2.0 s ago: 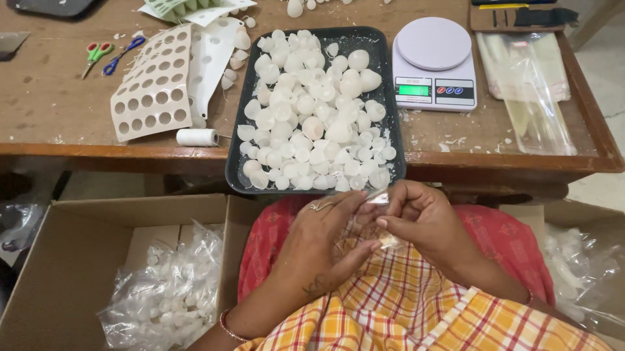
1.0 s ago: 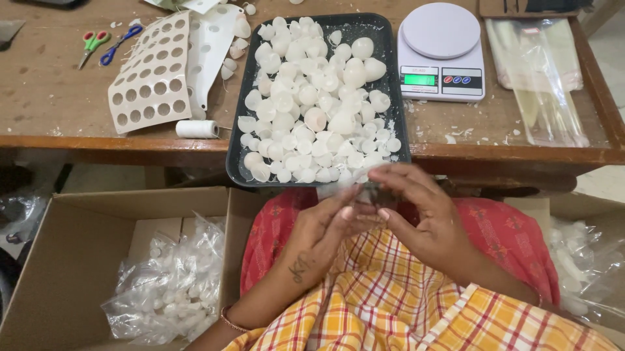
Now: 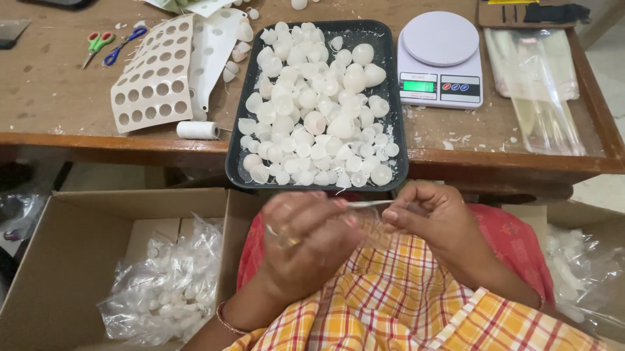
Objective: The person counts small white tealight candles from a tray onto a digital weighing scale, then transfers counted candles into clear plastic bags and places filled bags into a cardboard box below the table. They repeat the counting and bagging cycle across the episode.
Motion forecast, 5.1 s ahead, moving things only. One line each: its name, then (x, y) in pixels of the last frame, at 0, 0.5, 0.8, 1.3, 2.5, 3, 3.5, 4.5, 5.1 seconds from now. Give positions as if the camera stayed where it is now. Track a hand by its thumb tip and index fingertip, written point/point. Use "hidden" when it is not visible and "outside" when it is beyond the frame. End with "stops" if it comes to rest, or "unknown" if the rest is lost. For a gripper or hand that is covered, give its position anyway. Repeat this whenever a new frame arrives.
clear plastic bag: (371, 220) (373, 210) (377, 209) (382, 187) (386, 199) (382, 205) (381, 202) (389, 206) (359, 185)
white dome candle: (341, 127) (341, 127) (341, 127) (351, 122) (468, 25) stops
white dome candle: (353, 81) (353, 81) (353, 81) (353, 81) (378, 66) (434, 13) (436, 16) (440, 22) (440, 22)
white dome candle: (374, 75) (374, 75) (374, 75) (374, 75) (374, 75) (374, 75) (374, 75) (481, 6) (478, 9)
left hand: (358, 223)/(339, 207) (358, 238)/(361, 226) (362, 258)/(362, 256) (367, 237)/(366, 235) (364, 238)/(367, 231) (360, 237)/(356, 234) (362, 234)/(363, 230) (364, 235)/(368, 230) (357, 204)/(363, 180)
right hand: (390, 214)/(394, 215) (386, 208)/(385, 214) (397, 197)/(399, 198) (364, 142)/(354, 118) (377, 79)/(368, 52) (428, 30)/(424, 7) (390, 53)/(384, 29) (478, 15)/(490, 2) (480, 7)/(484, 4)

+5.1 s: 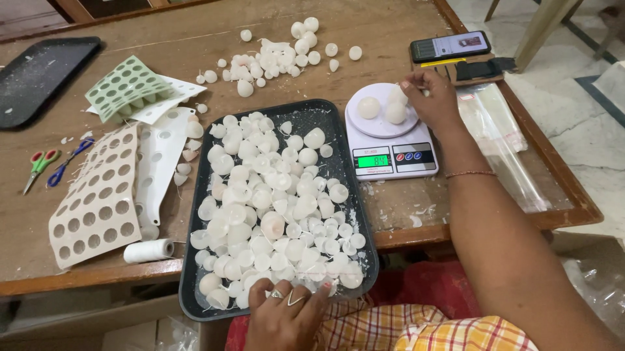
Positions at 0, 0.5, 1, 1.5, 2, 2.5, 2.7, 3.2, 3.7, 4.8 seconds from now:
clear plastic bag: (322, 288) (314, 295) (338, 298) (338, 298) (337, 297) (340, 299) (343, 301) (344, 303) (345, 302) (359, 272)
white dome candle: (313, 138) (313, 138) (311, 140) (391, 69) (419, 107) (403, 108) stops
left hand: (324, 308)/(325, 283) (304, 307)/(307, 290) (329, 325)/(339, 311) (337, 327)/(335, 318) (337, 330)/(336, 320) (340, 329)/(335, 319) (338, 333)/(337, 319) (343, 332)/(339, 320) (343, 333)/(342, 323) (346, 288)/(342, 282)
right hand: (403, 84)/(407, 81) (374, 100)/(377, 85) (315, 154)/(307, 136) (387, 88)/(410, 62) (422, 115)/(422, 95) (416, 105)/(414, 82) (438, 83)/(436, 71) (446, 74)/(446, 66) (451, 78)/(442, 68) (406, 118)/(404, 92)

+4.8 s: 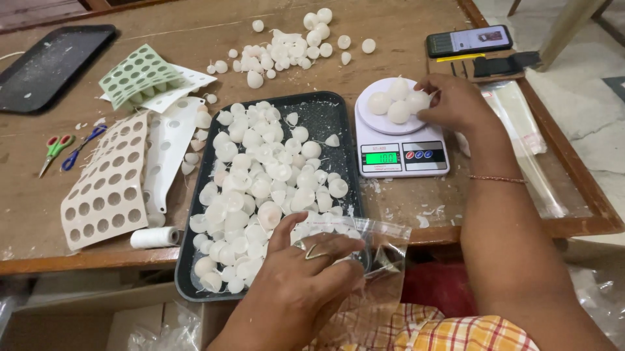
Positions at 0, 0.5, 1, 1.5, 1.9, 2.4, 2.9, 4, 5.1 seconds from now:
clear plastic bag: (366, 268) (360, 279) (330, 256) (326, 219) (323, 195) (324, 186) (321, 204) (326, 198) (320, 196)
white dome candle: (418, 101) (352, 206) (341, 210) (330, 214) (320, 237) (324, 241) (317, 252) (318, 246) (320, 242)
left hand: (353, 283)/(349, 277) (343, 264)/(349, 256) (347, 210)/(342, 192) (332, 204)/(329, 189) outside/(342, 319) (339, 332)/(339, 268) (305, 214)/(316, 201) (298, 222)/(314, 211) (298, 219)/(313, 209)
right hand: (421, 116)/(420, 90) (377, 217)/(352, 179) (382, 225)/(320, 189) (357, 204)/(352, 200) (341, 172)/(339, 167) (338, 182)/(339, 175) (389, 122)/(395, 106) (382, 108)/(373, 102) (363, 115)/(348, 95)

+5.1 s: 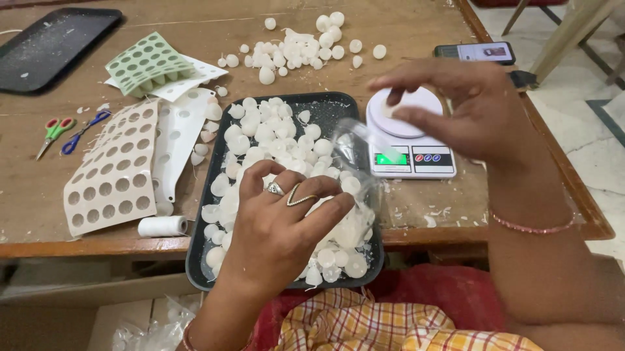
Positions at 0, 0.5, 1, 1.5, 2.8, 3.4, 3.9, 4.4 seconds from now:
clear plastic bag: (352, 185) (348, 182) (346, 186) (337, 189) (344, 189) (339, 182) (354, 174) (358, 181)
white dome candle: (389, 108) (395, 95) hidden hidden hidden hidden hidden hidden
left hand: (327, 207)/(344, 198) (328, 210)/(348, 201) (331, 205)/(351, 198) (306, 179)/(327, 162) (308, 179)/(310, 175) (323, 189)/(297, 139) (344, 197)/(339, 184) (353, 187)/(341, 160)
right hand: (396, 108)/(383, 87) (390, 106)/(397, 82) (363, 197)/(344, 159) (371, 185)/(368, 177) (389, 153)/(387, 146) (390, 155)/(389, 147) (406, 163)/(409, 155) (387, 174)/(387, 158)

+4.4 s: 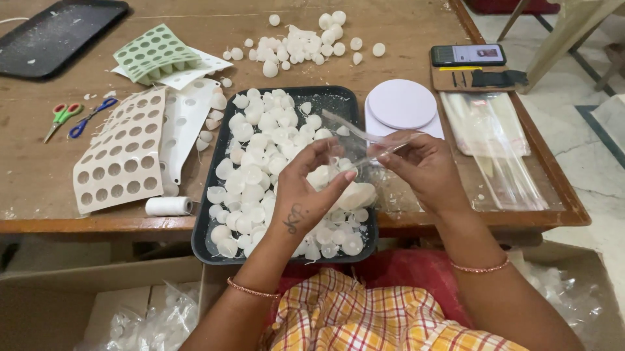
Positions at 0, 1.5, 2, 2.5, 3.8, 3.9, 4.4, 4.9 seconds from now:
clear plastic bag: (353, 166) (519, 181) outside (566, 275) hidden hidden hidden hidden
black tray of white candles: (286, 174) (286, 174) (286, 174) (286, 174) (268, 171) (274, 170) (271, 187) (279, 190)
right hand: (381, 159)/(382, 144) outside/(624, 160) outside (615, 256)/outside (405, 218)/(398, 202) (372, 225)/(368, 203) (358, 245)/(357, 211) (403, 204)/(398, 191)

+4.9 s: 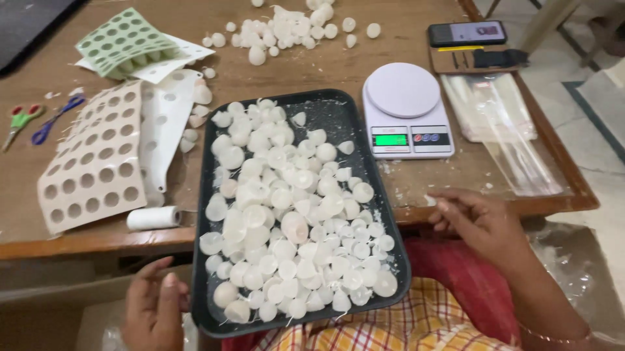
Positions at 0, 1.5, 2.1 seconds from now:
left hand: (171, 281)/(166, 264) (507, 183)/(518, 148) (550, 166)/(543, 163)
right hand: (443, 210)/(433, 195) (534, 182)/(541, 178) (563, 190)/(592, 168)

